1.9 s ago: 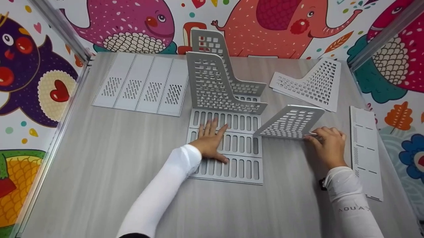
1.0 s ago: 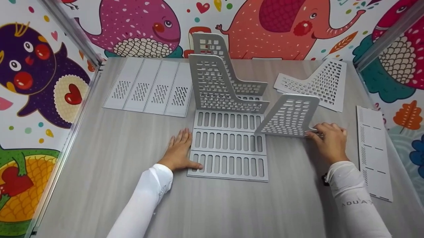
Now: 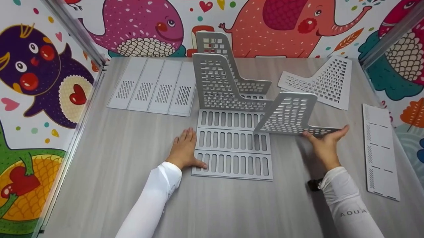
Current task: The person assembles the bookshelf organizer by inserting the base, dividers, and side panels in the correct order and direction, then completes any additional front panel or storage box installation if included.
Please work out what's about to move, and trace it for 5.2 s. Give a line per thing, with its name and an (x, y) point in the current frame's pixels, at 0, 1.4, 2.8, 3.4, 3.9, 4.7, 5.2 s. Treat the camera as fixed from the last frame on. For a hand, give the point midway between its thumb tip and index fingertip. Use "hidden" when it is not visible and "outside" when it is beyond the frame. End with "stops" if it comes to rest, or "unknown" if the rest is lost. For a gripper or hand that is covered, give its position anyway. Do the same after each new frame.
grey perforated L-shaped divider: (288, 116) (256, 111) (236, 108) stops
right hand: (325, 129) (286, 137) (280, 137) (280, 139) (277, 138) stops

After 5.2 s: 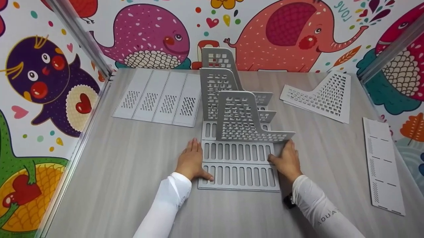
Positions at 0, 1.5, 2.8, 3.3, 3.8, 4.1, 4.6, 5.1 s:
grey slotted organizer base with dividers: (238, 145) (241, 143) (247, 133) (246, 133) (247, 128) stops
grey perforated L-shaped divider: (240, 120) (229, 120) (236, 107) (233, 108) (235, 102) stops
grey perforated L-shaped divider: (327, 99) (327, 99) (327, 99) (327, 99) (327, 99) (327, 99) (322, 107) (335, 119)
left hand: (206, 163) (206, 162) (215, 145) (215, 145) (216, 144) (216, 142) stops
right hand: (280, 149) (274, 149) (278, 143) (275, 145) (295, 134) (314, 124) (301, 122) (308, 129)

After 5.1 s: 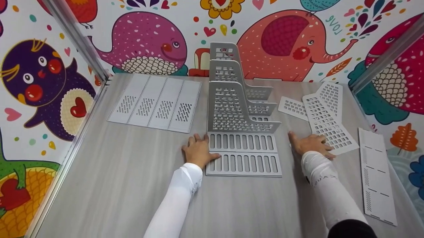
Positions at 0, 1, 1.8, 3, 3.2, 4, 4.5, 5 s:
grey perforated L-shaped divider: (327, 128) (316, 119) hidden (318, 140) (318, 141) (317, 150) (295, 132) (290, 134)
right hand: (302, 137) (323, 145) unknown

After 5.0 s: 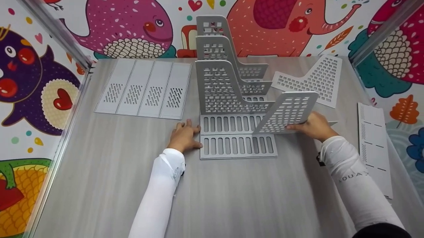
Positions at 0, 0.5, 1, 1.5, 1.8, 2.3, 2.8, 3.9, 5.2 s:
grey perforated L-shaped divider: (286, 114) (273, 114) (255, 111) (223, 119) stops
grey perforated L-shaped side panel: (318, 81) (318, 81) (318, 81) (318, 81) (318, 81) (318, 81) (318, 81) (313, 93) (322, 149)
right hand: (287, 126) (275, 126) (263, 129) (236, 133) (233, 132) (236, 128) (299, 105) (295, 111) (325, 156)

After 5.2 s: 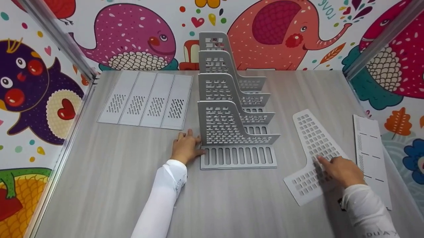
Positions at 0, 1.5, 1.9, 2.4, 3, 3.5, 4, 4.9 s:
grey perforated L-shaped side panel: (319, 160) hidden (326, 141) (321, 147) (320, 152) (321, 154) (321, 155) (314, 150)

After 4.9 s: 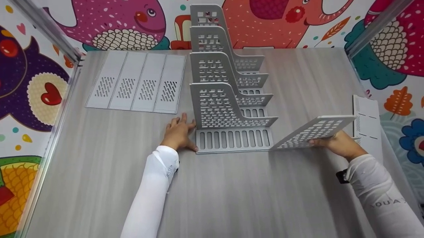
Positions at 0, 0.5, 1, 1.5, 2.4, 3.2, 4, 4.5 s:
grey slotted organizer base with dividers: (229, 85) (229, 85) (229, 85) (229, 85) (229, 85) (232, 85) (282, 73) (288, 72)
grey perforated L-shaped divider: (212, 71) (212, 71) (212, 71) (212, 71) (212, 71) (217, 70) (285, 69) (289, 71)
grey perforated L-shaped divider: (217, 109) (217, 109) (217, 109) (217, 109) (217, 109) (222, 103) (272, 84) (281, 81)
grey perforated L-shaped side panel: (313, 133) (282, 134) (261, 136) (249, 134) (223, 145) (227, 136) (279, 111) (279, 113)
right hand: (307, 138) (281, 141) (263, 141) (252, 141) (231, 149) (234, 143) (277, 125) (281, 125)

